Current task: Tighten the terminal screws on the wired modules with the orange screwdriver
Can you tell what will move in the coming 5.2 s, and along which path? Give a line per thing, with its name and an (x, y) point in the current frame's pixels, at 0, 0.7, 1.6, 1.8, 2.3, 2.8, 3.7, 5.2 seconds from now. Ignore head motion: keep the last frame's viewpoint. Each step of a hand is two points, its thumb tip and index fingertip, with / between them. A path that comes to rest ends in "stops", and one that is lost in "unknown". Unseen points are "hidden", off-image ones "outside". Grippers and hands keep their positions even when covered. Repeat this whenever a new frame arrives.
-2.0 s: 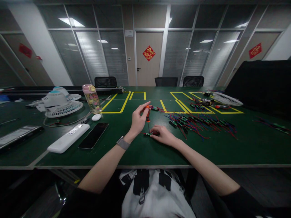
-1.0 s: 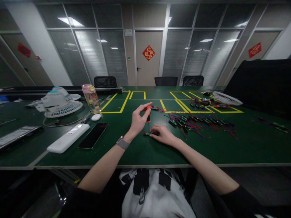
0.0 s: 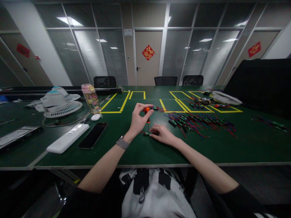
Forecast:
left hand: (152, 110)/(153, 105) (146, 108)/(151, 101) (146, 108)/(151, 101) (151, 109)/(152, 105) (152, 110)/(152, 105) (150, 109)/(153, 104) (148, 108)/(152, 103) (148, 108)/(152, 102)

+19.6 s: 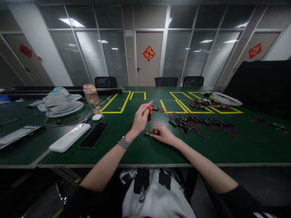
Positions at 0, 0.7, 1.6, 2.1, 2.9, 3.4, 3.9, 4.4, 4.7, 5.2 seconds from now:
left hand: (149, 109)/(154, 102) (152, 110)/(153, 103) (152, 110)/(154, 104) (154, 111)/(153, 104) (149, 108)/(153, 103) (149, 108)/(152, 102) (153, 111)/(155, 106) stops

